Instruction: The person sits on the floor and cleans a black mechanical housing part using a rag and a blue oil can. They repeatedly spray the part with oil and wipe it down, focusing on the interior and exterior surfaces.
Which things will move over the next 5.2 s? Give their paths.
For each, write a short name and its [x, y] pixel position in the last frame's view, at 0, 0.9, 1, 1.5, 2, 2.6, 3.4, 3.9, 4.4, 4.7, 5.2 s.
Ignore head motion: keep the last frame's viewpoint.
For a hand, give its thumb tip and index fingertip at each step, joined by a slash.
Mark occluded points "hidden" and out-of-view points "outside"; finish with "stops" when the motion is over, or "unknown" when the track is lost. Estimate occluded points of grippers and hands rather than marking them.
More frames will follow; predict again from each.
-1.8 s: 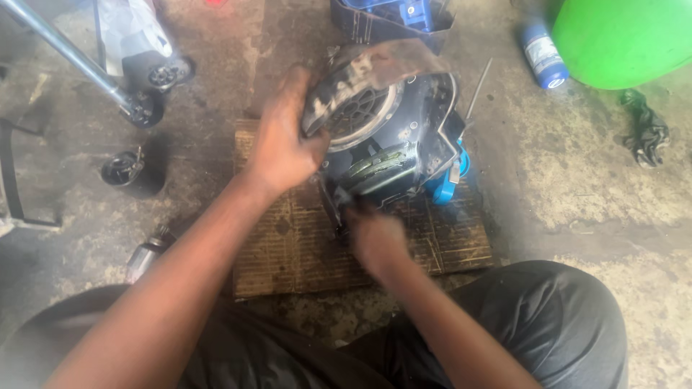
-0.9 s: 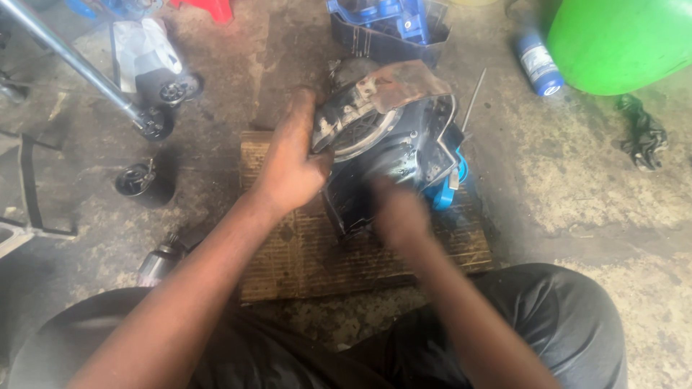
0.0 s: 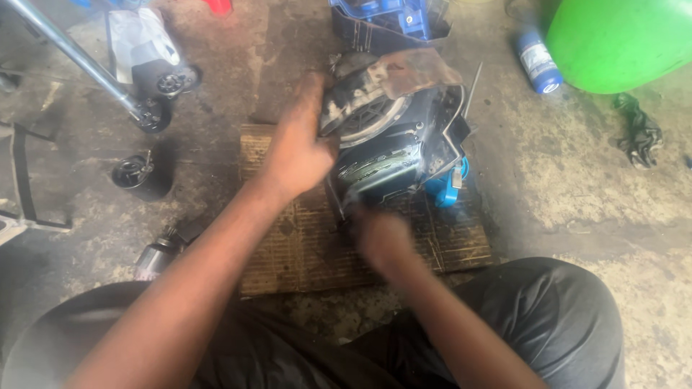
black mechanical housing: [387, 135] [394, 128] [394, 130] [392, 128] [399, 131] [403, 129] [407, 130] [397, 126] stops
dark grey rag: [355, 207] [364, 210] [359, 209] [378, 177] [388, 168] [384, 174] [358, 185] [348, 204] [351, 174] [350, 184] [351, 169]
left hand: [332, 128]/[335, 86] [335, 129]/[337, 83] [335, 128]/[337, 81] [333, 129]/[334, 90] [339, 142]/[345, 89] [348, 137]/[349, 86] [352, 138]/[358, 87] [333, 131]/[345, 80] [327, 133]/[341, 88] [331, 132]/[343, 84] [330, 136]/[348, 89]
right hand: [361, 229]/[359, 212] [368, 226]/[368, 210] [365, 227]/[362, 216] [382, 194]/[376, 175] [383, 184]/[382, 170] [383, 191]/[380, 170] [363, 208]/[352, 185] [359, 218]/[349, 192] [353, 205]/[348, 187] [354, 208]/[349, 185] [353, 197]/[344, 173]

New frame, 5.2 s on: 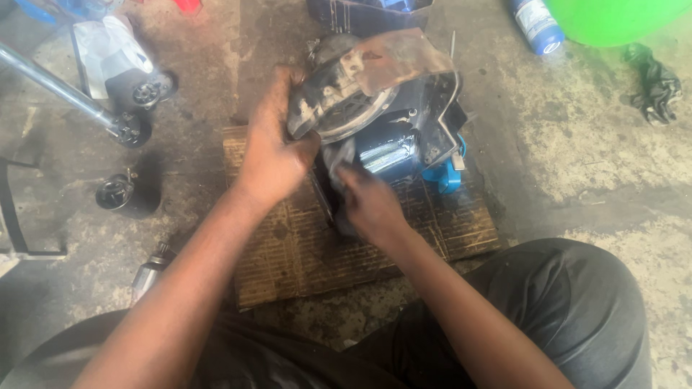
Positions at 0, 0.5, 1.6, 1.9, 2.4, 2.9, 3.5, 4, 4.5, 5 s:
dark grey rag: [339, 168] [332, 169] [329, 178] [334, 175] [348, 198] [396, 153] [418, 142] [421, 137] [403, 184] [401, 180]
left hand: [305, 139]/[316, 87] [312, 135]/[321, 89] [315, 140]/[322, 84] [313, 138]/[322, 90] [305, 142]/[313, 93] [308, 138]/[310, 85] [321, 144]/[322, 86] [312, 144]/[320, 89] [323, 148]/[322, 85] [323, 147]/[324, 89]
right hand: [346, 196]/[333, 172] [351, 209]/[335, 177] [355, 204]/[335, 177] [354, 211]/[341, 174] [365, 209]/[354, 187] [395, 173]/[398, 152] [414, 156]/[414, 141] [413, 152]/[412, 132] [413, 154]/[406, 141] [414, 143]/[408, 137]

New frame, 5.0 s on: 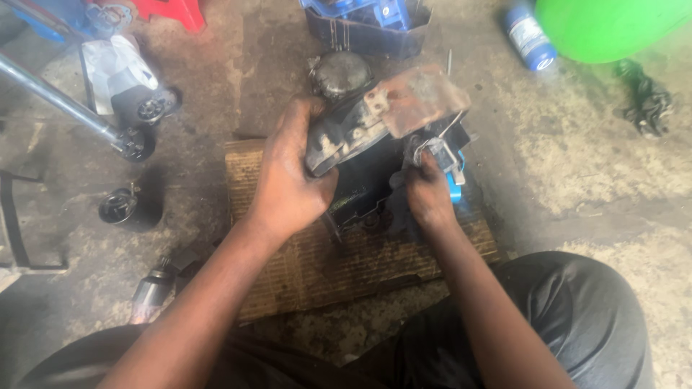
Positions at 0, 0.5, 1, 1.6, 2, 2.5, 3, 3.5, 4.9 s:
black mechanical housing: [378, 149] [378, 143] [373, 141] [331, 146] [298, 167] [322, 164] [327, 164] [322, 169] [338, 178]
dark grey rag: [402, 194] [401, 198] [402, 202] [403, 203] [336, 205] [331, 220] [330, 223] [322, 239] [326, 239]
left hand: [323, 165]/[325, 109] [319, 158]/[320, 108] [312, 154]/[314, 114] [275, 134]/[270, 104] [282, 100]/[260, 97] [308, 117]/[288, 101] [315, 116]/[296, 83] [292, 122]/[287, 97] [327, 140]/[324, 100]
right hand: [414, 158]/[408, 152] [414, 181]/[410, 161] [419, 175]/[419, 156] [414, 186]/[407, 170] [347, 229]/[341, 212] [341, 237]/[329, 224] [336, 249]/[330, 228] [342, 263]/[337, 256] [341, 259]/[330, 244]

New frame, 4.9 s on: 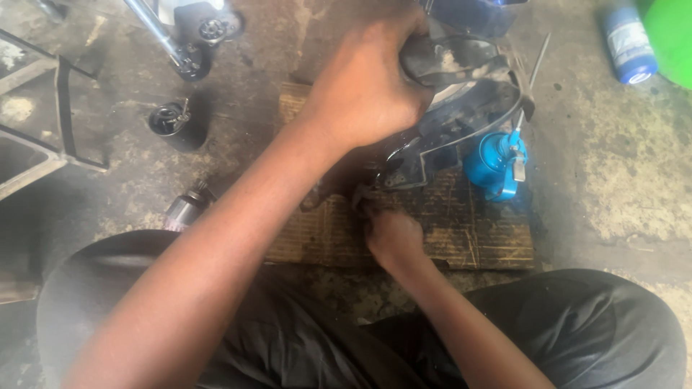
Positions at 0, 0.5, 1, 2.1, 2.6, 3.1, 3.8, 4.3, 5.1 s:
black mechanical housing: [416, 132] [416, 135] [422, 132] [448, 122] [472, 117] [461, 123] [441, 117] [397, 121] [372, 116]
dark grey rag: [362, 201] [361, 204] [340, 196] [404, 230] [415, 229] [389, 190] [397, 172] [394, 182] [398, 160]
left hand: [417, 90]/[428, 45] [406, 91]/[428, 56] [421, 91]/[432, 47] [427, 97]/[427, 65] [445, 113]/[445, 72] [436, 111]/[440, 76] [417, 100]/[424, 63] [387, 66]/[387, 39] [364, 51]/[369, 34]
right hand: [373, 223]/[364, 207] [365, 222]/[357, 201] [358, 216]/[346, 197] [401, 198]/[395, 182] [419, 204]/[414, 198] [400, 181]/[399, 165] [399, 181]/[396, 162] [396, 204]/[398, 187] [405, 192]/[405, 169]

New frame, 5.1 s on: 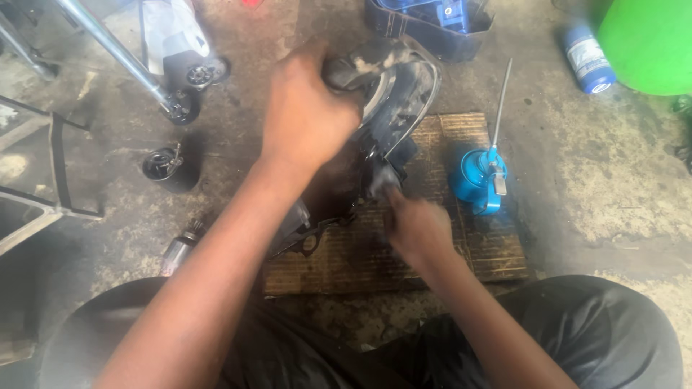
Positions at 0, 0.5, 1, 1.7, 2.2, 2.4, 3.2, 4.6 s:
black mechanical housing: [355, 151] [341, 153] [333, 153] [352, 149] [382, 153] [383, 152] [373, 154] [371, 149]
dark grey rag: [384, 186] [383, 197] [377, 201] [378, 201] [406, 193] [386, 207] [385, 206] [367, 216]
left hand: [342, 94]/[345, 77] [331, 83]/[324, 64] [319, 85]/[309, 73] [337, 85]/[345, 53] [363, 108]/[366, 82] [363, 102]/[368, 76] [358, 100]/[361, 74] [362, 89]/[365, 63]
right hand: [393, 217]/[392, 194] [395, 223]/[391, 201] [390, 226]/[381, 203] [387, 229]/[381, 203] [413, 230]/[412, 206] [394, 237]/[393, 217] [403, 230]/[394, 208] [373, 241]/[372, 216]

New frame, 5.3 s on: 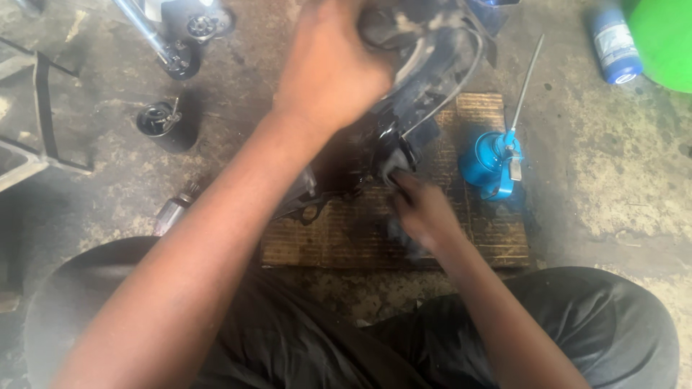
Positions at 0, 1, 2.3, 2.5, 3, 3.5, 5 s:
black mechanical housing: [373, 119] [419, 121] [416, 123] [402, 123] [381, 124] [398, 123] [483, 127]
dark grey rag: [397, 178] [384, 192] [396, 192] [361, 213] [399, 187] [405, 206] [497, 154]
left hand: [388, 51]/[393, 2] [405, 67]/[411, 30] [401, 63]/[410, 23] [394, 64]/[398, 28] [375, 60]/[383, 20] [394, 58]/[403, 22] [457, 126]/[460, 102]
right hand: [397, 196]/[391, 178] [379, 219]/[379, 191] [397, 227]/[394, 208] [381, 252]/[370, 218] [393, 220]/[398, 194] [408, 197]/[412, 165] [486, 186]/[491, 169]

